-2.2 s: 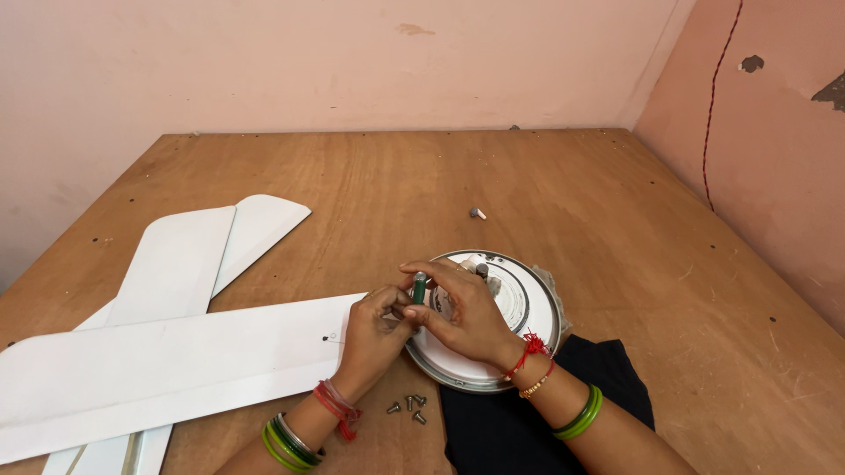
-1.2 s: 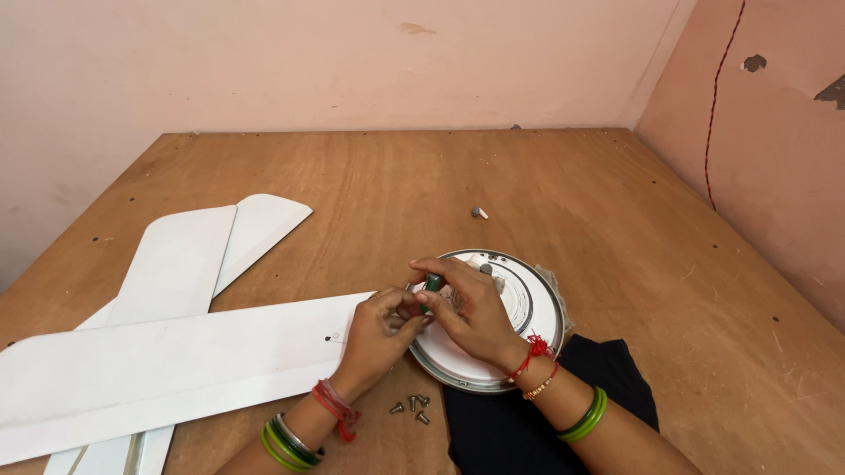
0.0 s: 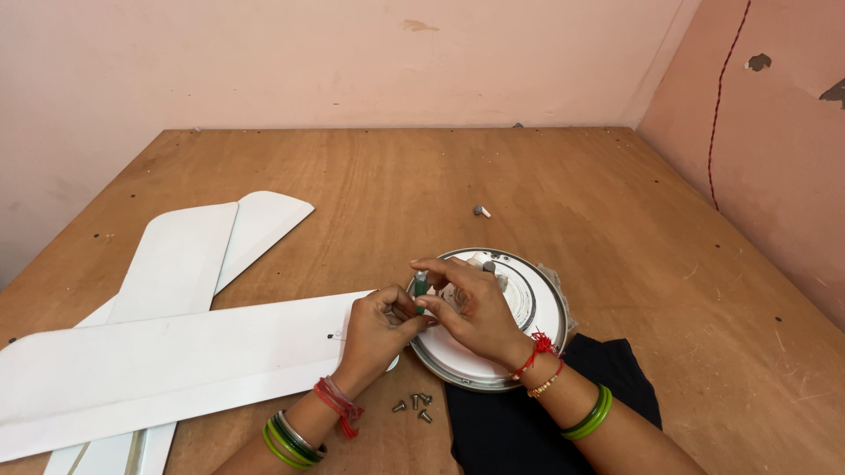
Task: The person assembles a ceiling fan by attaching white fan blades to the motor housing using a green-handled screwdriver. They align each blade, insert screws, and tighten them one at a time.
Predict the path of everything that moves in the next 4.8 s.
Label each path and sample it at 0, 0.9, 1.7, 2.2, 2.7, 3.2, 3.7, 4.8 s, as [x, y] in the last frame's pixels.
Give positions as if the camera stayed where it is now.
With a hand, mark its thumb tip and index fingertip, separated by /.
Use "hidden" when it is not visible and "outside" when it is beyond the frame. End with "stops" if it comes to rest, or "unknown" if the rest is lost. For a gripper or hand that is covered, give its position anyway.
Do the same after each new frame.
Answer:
left hand: [429, 319]/[417, 318] [422, 314]/[428, 306] [413, 299]/[424, 290] [420, 313]/[432, 307] [427, 316]/[427, 313] [429, 311]/[425, 298] [429, 316]/[427, 311] [429, 314]/[432, 306]
right hand: [421, 301]/[415, 265] [432, 290]/[420, 263] [435, 281]/[420, 256] [435, 289]/[424, 262] [430, 295]/[424, 263] [431, 282]/[423, 256] [426, 287]/[431, 259] [430, 290]/[419, 253]

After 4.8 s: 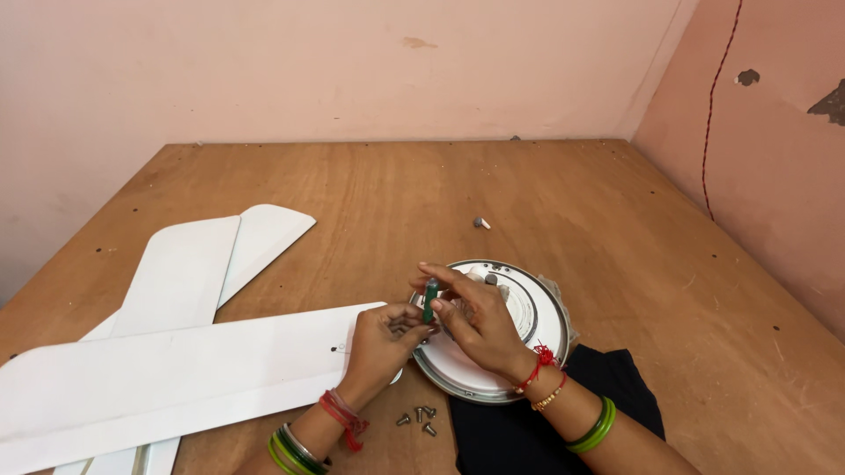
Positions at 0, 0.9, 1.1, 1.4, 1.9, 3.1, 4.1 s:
right hand: [434, 303]/[423, 266] [434, 305]/[430, 262] [433, 310]/[422, 274] [420, 321]/[444, 299] [431, 307]/[418, 271] [433, 312]/[416, 264] [432, 312]/[425, 284]

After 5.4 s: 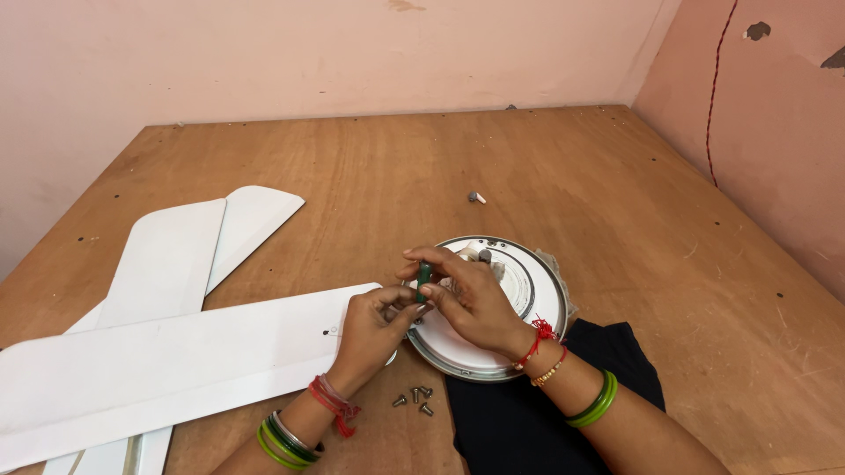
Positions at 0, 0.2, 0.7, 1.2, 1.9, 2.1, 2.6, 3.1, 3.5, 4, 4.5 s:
right hand: [421, 288]/[407, 254] [416, 295]/[409, 264] [424, 289]/[403, 257] [406, 311]/[415, 278] [407, 303]/[421, 270] [401, 306]/[412, 271] [423, 291]/[401, 273] [412, 297]/[410, 269] [416, 293]/[416, 266] [416, 297]/[407, 262] [423, 292]/[415, 263]

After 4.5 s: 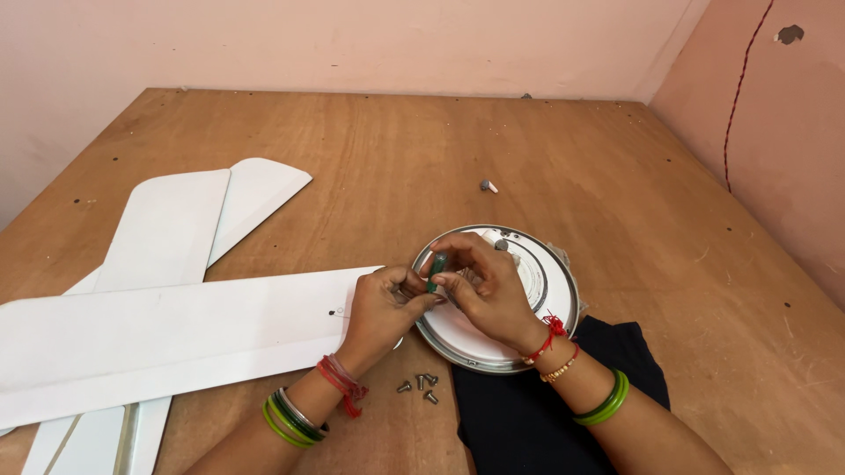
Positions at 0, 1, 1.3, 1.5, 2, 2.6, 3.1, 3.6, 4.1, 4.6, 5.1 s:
left hand: [437, 298]/[432, 293] [437, 298]/[434, 293] [436, 293]/[433, 294] [436, 292]/[428, 297] [430, 291]/[434, 290] [433, 294]/[433, 285] [433, 292]/[428, 293] [433, 292]/[425, 295] [425, 290]/[442, 279] [427, 289]/[426, 287] [434, 294]/[432, 290]
right hand: [439, 278]/[433, 248] [429, 283]/[434, 258] [432, 280]/[428, 253] [438, 274]/[422, 239] [437, 276]/[427, 238] [434, 281]/[427, 247] [433, 284]/[424, 253] [429, 286]/[427, 256] [439, 270]/[436, 222] [430, 282]/[428, 235] [423, 290]/[434, 267]

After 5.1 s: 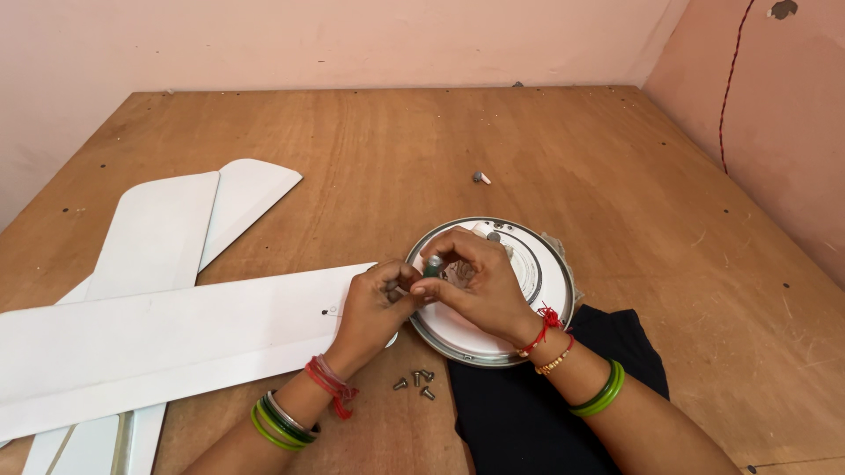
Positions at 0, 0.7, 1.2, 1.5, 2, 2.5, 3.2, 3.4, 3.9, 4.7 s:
right hand: [415, 287]/[425, 263] [428, 272]/[416, 238] [430, 271]/[417, 236] [431, 266]/[416, 244] [423, 278]/[424, 250] [437, 267]/[421, 241] [430, 269]/[421, 238] [429, 275]/[425, 238] [422, 277]/[419, 248] [429, 276]/[433, 235]

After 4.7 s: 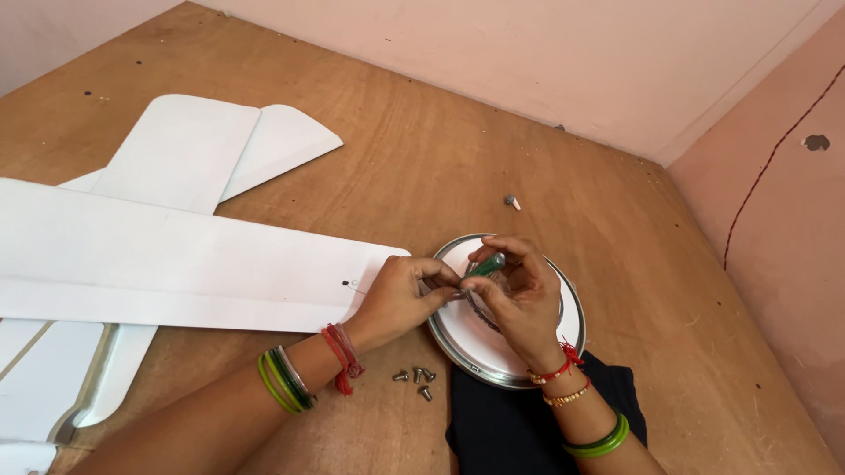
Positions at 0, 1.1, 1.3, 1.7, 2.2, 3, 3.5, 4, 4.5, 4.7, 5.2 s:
right hand: [466, 280]/[484, 242] [479, 270]/[484, 239] [480, 272]/[482, 237] [480, 271]/[490, 236] [462, 284]/[474, 243] [473, 277]/[466, 253] [471, 276]/[469, 253] [471, 274]/[468, 252] [477, 273]/[471, 249] [465, 281]/[471, 256] [461, 284]/[470, 260]

